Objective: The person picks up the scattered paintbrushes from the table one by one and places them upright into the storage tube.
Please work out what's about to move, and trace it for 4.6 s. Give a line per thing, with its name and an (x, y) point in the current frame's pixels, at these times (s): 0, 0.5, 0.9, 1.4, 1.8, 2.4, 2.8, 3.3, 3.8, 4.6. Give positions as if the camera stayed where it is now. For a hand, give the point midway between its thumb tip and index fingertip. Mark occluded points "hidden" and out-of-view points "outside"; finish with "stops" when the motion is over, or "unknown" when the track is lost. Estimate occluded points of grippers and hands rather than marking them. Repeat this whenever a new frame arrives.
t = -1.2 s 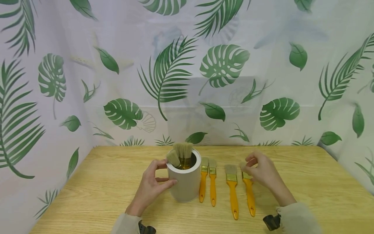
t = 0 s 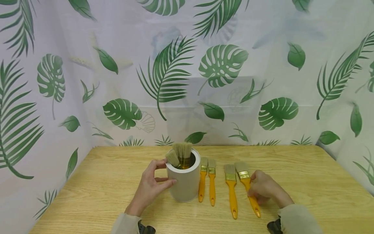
wide paintbrush with orange handle: (248, 187) (247, 180) (245, 167) (240, 153) (233, 145) (220, 134) (209, 134) (176, 160) hidden hidden
right hand: (251, 181) (250, 173) (247, 164) (241, 154) (235, 145) (222, 135) (211, 137) (205, 144) (230, 153) (238, 174)

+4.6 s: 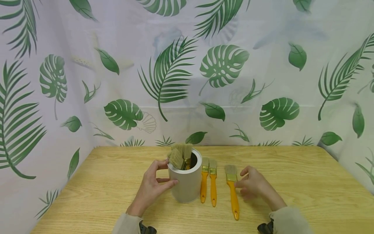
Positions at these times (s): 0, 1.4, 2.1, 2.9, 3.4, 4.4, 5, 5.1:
wide paintbrush with orange handle: (233, 190) (230, 189) (230, 174) (233, 154) (228, 143) (201, 138) hidden hidden
right hand: (239, 174) (233, 183) (235, 168) (236, 153) (232, 143) (207, 142) (217, 143) (220, 145)

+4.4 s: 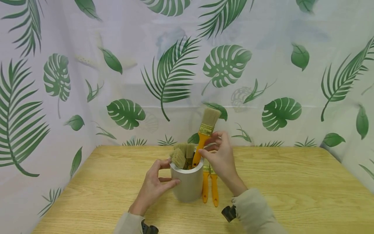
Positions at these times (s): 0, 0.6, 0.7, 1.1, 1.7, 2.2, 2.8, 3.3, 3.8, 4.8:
narrow paintbrush with orange handle: (214, 184) (214, 184) (214, 184) (214, 184) (214, 184) (214, 183) (216, 181) (219, 171) (224, 159) (215, 133)
right hand: (209, 141) (220, 143) (222, 145) (225, 158) (222, 173) (219, 181) (221, 175) (224, 166) (228, 155) (219, 136)

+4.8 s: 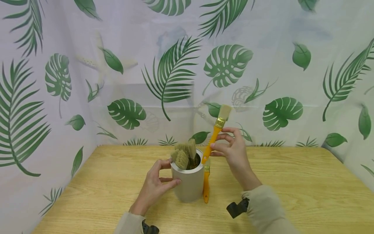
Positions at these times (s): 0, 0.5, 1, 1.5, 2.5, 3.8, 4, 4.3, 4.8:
narrow paintbrush with orange handle: (216, 133) (204, 136) (189, 162) hidden hidden hidden hidden hidden hidden
narrow paintbrush with orange handle: (207, 181) (207, 181) (207, 181) (207, 181) (207, 180) (218, 169) (221, 162) (222, 154) hidden
right hand: (219, 136) (209, 140) (211, 139) (224, 150) (215, 173) (222, 162) (224, 156) (226, 149) unknown

